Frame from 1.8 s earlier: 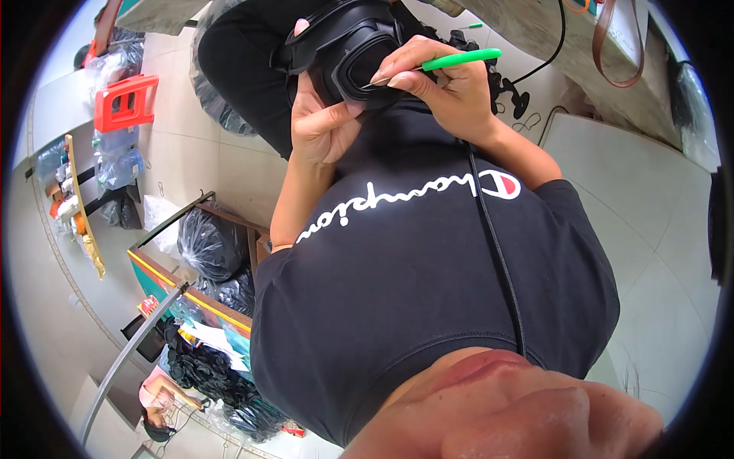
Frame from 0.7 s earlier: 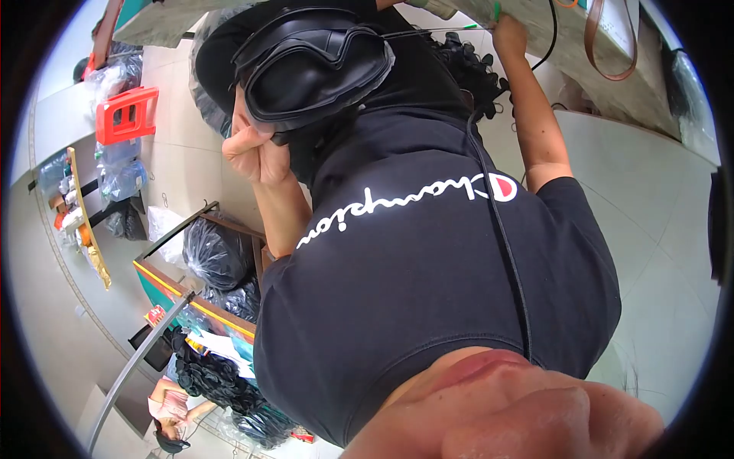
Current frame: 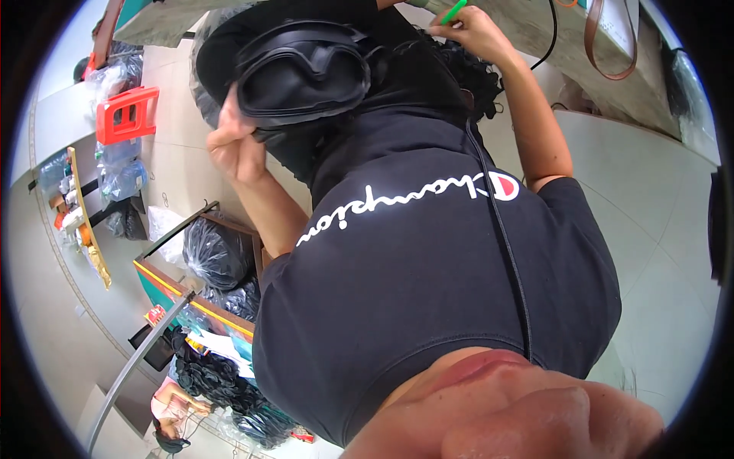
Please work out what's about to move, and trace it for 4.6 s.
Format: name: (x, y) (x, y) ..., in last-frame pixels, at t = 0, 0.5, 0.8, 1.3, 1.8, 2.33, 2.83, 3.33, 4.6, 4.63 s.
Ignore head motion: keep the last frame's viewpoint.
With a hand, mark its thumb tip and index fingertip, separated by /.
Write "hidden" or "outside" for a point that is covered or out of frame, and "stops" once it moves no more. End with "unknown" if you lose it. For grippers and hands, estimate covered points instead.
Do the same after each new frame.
green-handled trimming tool: (454, 11) (437, 85) (433, 96) (497, 24) (454, 56) (454, 50) hidden hidden hidden hidden
black rubber diving mask skirt: (304, 76) (314, 57) (342, 52) (343, 54) (342, 61) (346, 62) (360, 64) (360, 72) (361, 46) (355, 42)
left hand: (230, 147)/(235, 73) (224, 94)/(265, 51) (360, 88)/(367, 71) (351, 84)/(355, 70) (322, 71)/(354, 65) (331, 81)/(357, 72) (311, 68)/(333, 64) (290, 66)/(313, 64) (343, 104)/(336, 63) (339, 106)/(330, 65)
right hand: (438, 24)/(441, 28) (380, 79)/(421, 77) (377, 83)/(417, 84) (469, 13)/(503, 12) (400, 75)/(399, 68) (402, 68)/(398, 63) (526, 6)/(513, 16) (652, 39)/(642, 29) outside outside

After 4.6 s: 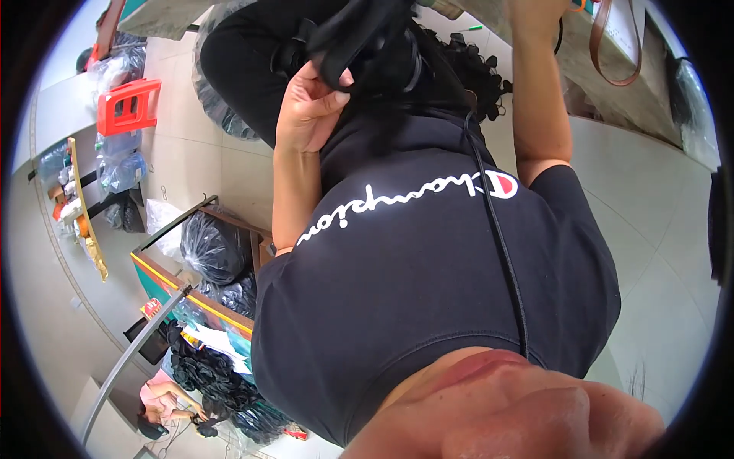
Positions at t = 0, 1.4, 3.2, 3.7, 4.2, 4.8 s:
green-handled trimming tool: hidden (426, 77) (441, 23) (491, 24) outside (448, 22)
black rubber diving mask skirt: (361, 39) (361, 68) hidden hidden hidden hidden
bunch of black rubber mask skirts: (294, 48) (294, 48) (294, 48) (294, 48) (346, 55) (366, 12)
left hand: (343, 102)/(335, 61) (304, 72)/(351, 40) unknown
right hand: outside (391, 54)/(386, 27) (416, 12)/(416, 9) outside/(447, 2) outside (413, 31)/outside

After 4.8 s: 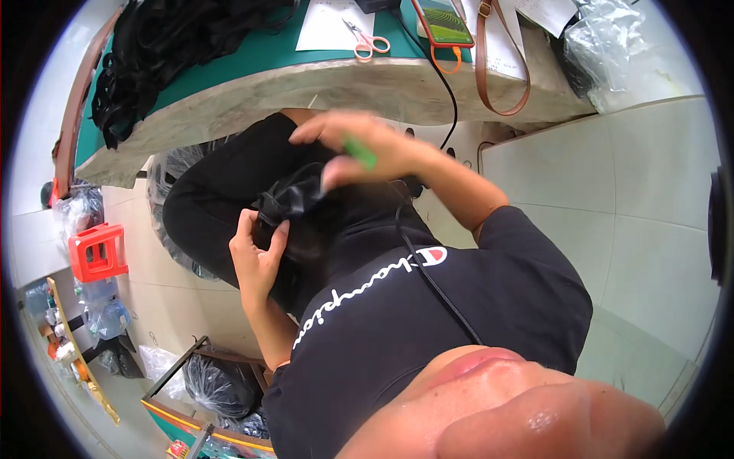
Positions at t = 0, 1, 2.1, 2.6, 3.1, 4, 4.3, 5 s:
green-handled trimming tool: (358, 151) hidden (398, 126) (310, 174) (310, 180) (330, 232) (411, 99) (428, 79)
bunch of black rubber mask skirts: (292, 200) (316, 172) (240, 247) (235, 238) (234, 234) (230, 237) (240, 235) (249, 215)
left hand: (278, 221)/(267, 225) (234, 220)/(267, 186) (220, 214)/(232, 190) (243, 213)/(266, 194) (244, 219)/(265, 202) (243, 221)/(264, 202) (236, 225)/(256, 210) (215, 227)/(227, 211)
right hand: (333, 172)/(326, 130) (349, 145)/(339, 127) (360, 118)/(356, 126) (278, 190)/(276, 188) (283, 208)/(284, 201) (286, 219)/(273, 215) (405, 85)/(391, 67) (406, 99)/(412, 96)

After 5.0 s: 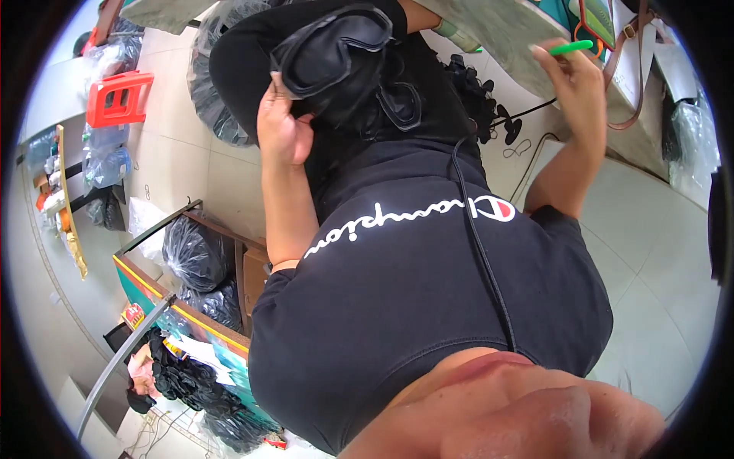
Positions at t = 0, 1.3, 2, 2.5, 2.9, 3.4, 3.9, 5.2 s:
green-handled trimming tool: (569, 48) (654, 86) (432, 69) (508, 55) (555, 53) (596, 55) (440, 83) (506, 77)
bunch of black rubber mask skirts: (342, 64) (311, 72) (332, 63) (362, 62) (403, 85) (392, 94) (398, 98) (395, 89)
left hand: (271, 77)/(292, 65) (236, 81)/(260, 61) (308, 84)/(326, 90) (320, 80)/(335, 74) (329, 98)/(376, 111) (324, 88)/(371, 60) (340, 71)/(384, 63) (369, 80)/(379, 69)
right hand: (540, 50)/(544, 52) (618, 43)/(609, 36) (376, 87)/(373, 79) outside outside (576, 31)/(566, 26) (411, 62)/(418, 40) (429, 80)/(427, 71)

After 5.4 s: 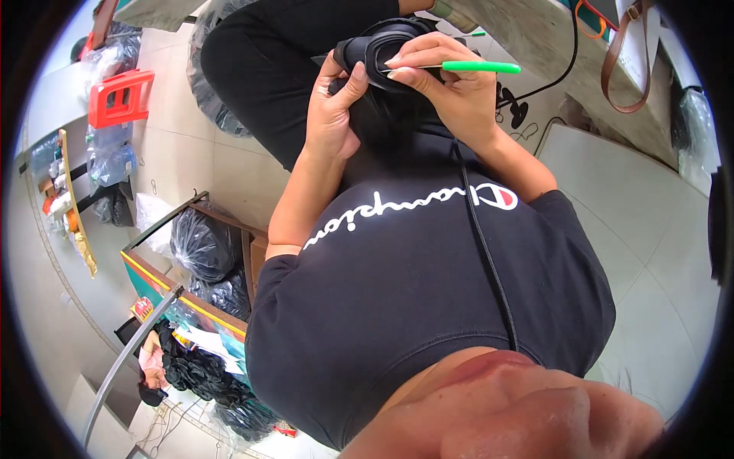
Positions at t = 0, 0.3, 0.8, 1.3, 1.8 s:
green-handled trimming tool: (475, 67) (472, 73) (555, 56) (667, 133) (495, 15)
bunch of black rubber mask skirts: (383, 64) (381, 63) (373, 54) (296, 56) (374, 83)
left hand: (363, 64)/(364, 53) (364, 64)/(360, 55) (327, 68)/(321, 55) (229, 85)/(235, 58) (328, 61)/(330, 59)
right hand: (400, 74)/(397, 63) (395, 80)/(393, 66) outside (660, 83)/(660, 84) (411, 25)/(409, 20)

